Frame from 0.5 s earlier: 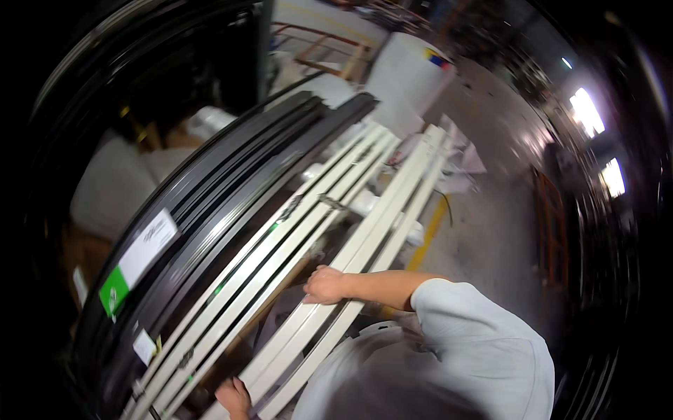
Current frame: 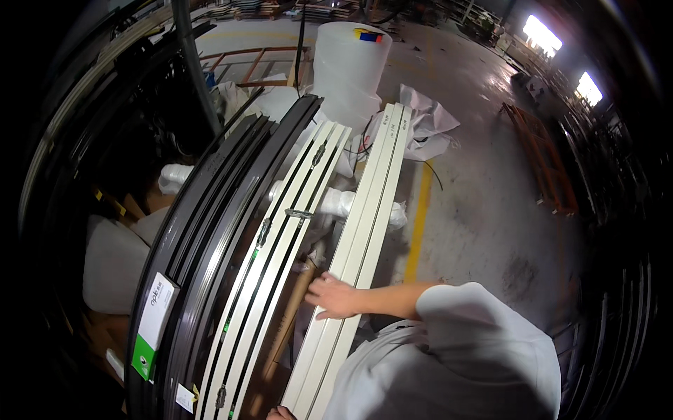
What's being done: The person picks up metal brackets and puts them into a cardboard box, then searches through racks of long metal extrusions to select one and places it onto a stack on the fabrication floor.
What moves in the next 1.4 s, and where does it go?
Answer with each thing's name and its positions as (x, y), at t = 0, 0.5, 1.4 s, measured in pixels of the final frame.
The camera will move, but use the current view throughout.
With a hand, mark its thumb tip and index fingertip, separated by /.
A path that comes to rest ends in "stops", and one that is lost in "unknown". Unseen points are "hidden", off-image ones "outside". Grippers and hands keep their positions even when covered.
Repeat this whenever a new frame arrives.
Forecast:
bundle of long white metal extrusions: (349, 275) (350, 262) (336, 227)
left hand: (279, 406)/(280, 414) (288, 369)/(288, 381) (289, 321)/(274, 323)
right hand: (320, 315)/(314, 299) (350, 260)/(356, 261) (359, 251)/(358, 261)

